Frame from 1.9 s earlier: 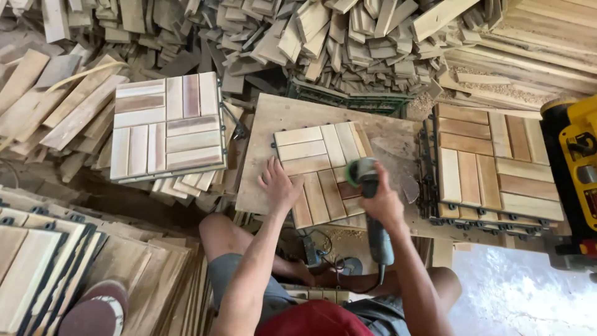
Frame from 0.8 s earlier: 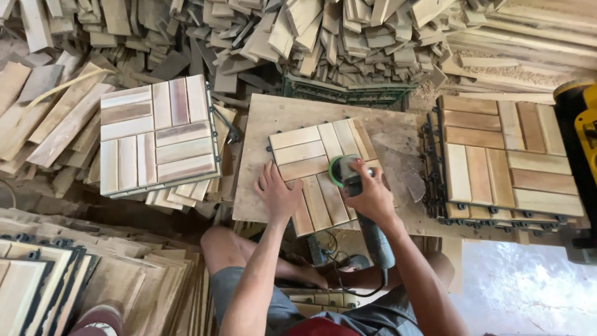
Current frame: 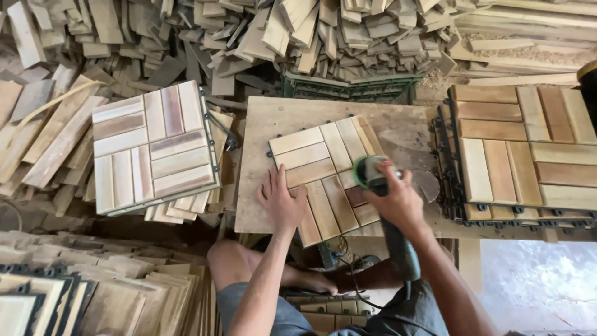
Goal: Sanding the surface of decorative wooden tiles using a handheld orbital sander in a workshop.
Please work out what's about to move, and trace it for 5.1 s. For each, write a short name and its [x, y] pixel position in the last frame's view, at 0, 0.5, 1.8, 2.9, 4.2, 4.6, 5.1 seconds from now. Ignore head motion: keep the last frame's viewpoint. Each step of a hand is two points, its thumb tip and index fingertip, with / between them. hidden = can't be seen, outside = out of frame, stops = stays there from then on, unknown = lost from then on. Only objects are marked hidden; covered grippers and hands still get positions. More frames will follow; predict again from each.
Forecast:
handheld electric sander with green pad: [385, 209] [372, 211] [371, 210] [390, 210] [388, 206] [380, 209] [397, 205]
right hand: [365, 196]/[377, 168] [346, 200]/[358, 170] [350, 202]/[357, 170] [369, 195]/[379, 165] [372, 194]/[379, 165] [362, 198]/[369, 168] [381, 189]/[391, 161]

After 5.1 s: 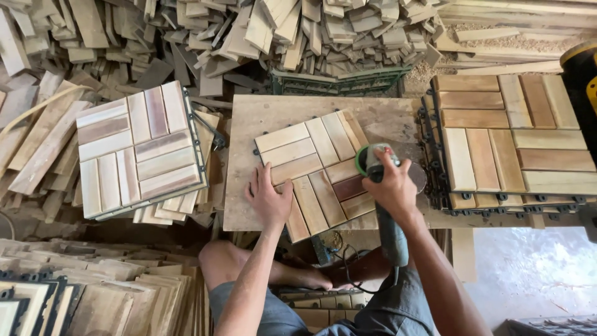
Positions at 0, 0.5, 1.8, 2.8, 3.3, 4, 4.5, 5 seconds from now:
handheld electric sander with green pad: [384, 198] [373, 200] [365, 203] [361, 205] [372, 199] [390, 194] [358, 204] [389, 194]
right hand: [368, 183]/[378, 154] [354, 189]/[363, 160] [344, 191]/[352, 162] [340, 193]/[346, 162] [355, 187]/[362, 159] [374, 179]/[382, 150] [338, 192]/[344, 163] [374, 180]/[381, 152]

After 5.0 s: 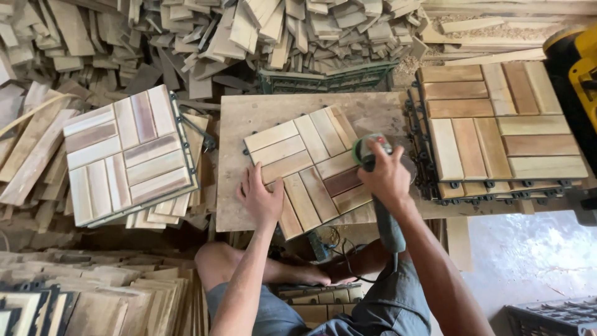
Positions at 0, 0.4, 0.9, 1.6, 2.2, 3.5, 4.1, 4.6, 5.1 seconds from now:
handheld electric sander with green pad: [379, 187] [346, 195] [377, 188] [351, 197] [351, 199] [381, 187] [345, 197] [383, 180] [343, 194]
right hand: [363, 173]/[370, 146] [328, 188]/[330, 157] [360, 173]/[368, 144] [328, 186]/[337, 154] [329, 187]/[336, 157] [363, 173]/[371, 143] [323, 189]/[328, 157] [366, 166]/[375, 136] [324, 186]/[325, 154]

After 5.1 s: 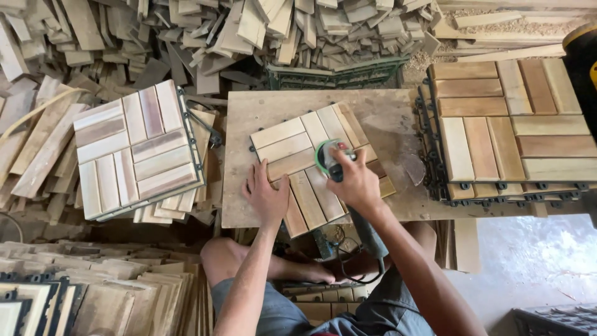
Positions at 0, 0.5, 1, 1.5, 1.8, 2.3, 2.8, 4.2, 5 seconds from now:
handheld electric sander with green pad: [349, 192] [376, 185] [382, 180] [356, 188] [373, 184] [375, 187] [365, 187] [362, 187] [370, 192]
right hand: [330, 184]/[332, 152] [357, 173]/[363, 142] [361, 166]/[375, 136] [339, 178]/[342, 146] [354, 172]/[362, 141] [356, 175]/[364, 143] [346, 177]/[351, 144] [343, 178]/[348, 144] [351, 180]/[357, 147]

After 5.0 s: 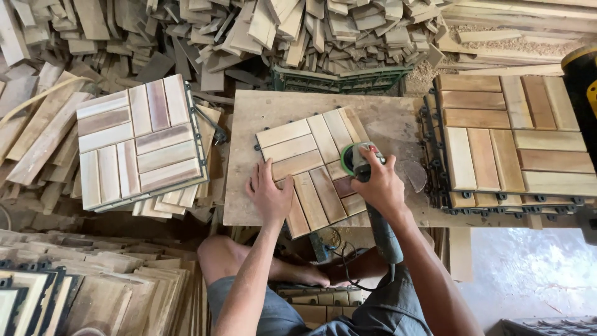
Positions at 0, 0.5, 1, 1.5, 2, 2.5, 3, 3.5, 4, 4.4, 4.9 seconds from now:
handheld electric sander with green pad: [373, 196] [385, 190] [369, 194] [370, 191] [367, 192] [370, 191] [374, 192] [372, 191] [370, 191] stops
right hand: [355, 183]/[362, 151] [368, 176]/[377, 144] [350, 184]/[357, 150] [351, 179]/[358, 147] [350, 181]/[356, 146] [352, 180]/[360, 146] [356, 179]/[363, 146] [354, 179]/[361, 146] [352, 180]/[359, 147] [351, 179]/[358, 145] [349, 178]/[354, 146]

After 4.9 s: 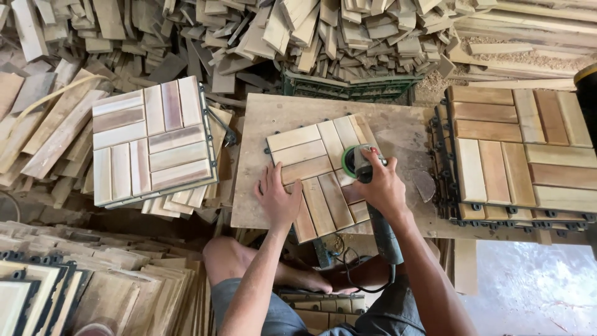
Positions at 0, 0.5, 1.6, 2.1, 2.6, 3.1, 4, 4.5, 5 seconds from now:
handheld electric sander with green pad: [374, 198] [372, 198] [398, 193] [373, 201] [396, 199] [392, 194] stops
right hand: [358, 185]/[363, 152] [356, 185]/[362, 152] [382, 179]/[393, 148] [354, 190]/[358, 160] [377, 186]/[386, 155] [376, 181]/[384, 150] [375, 183]/[382, 152] stops

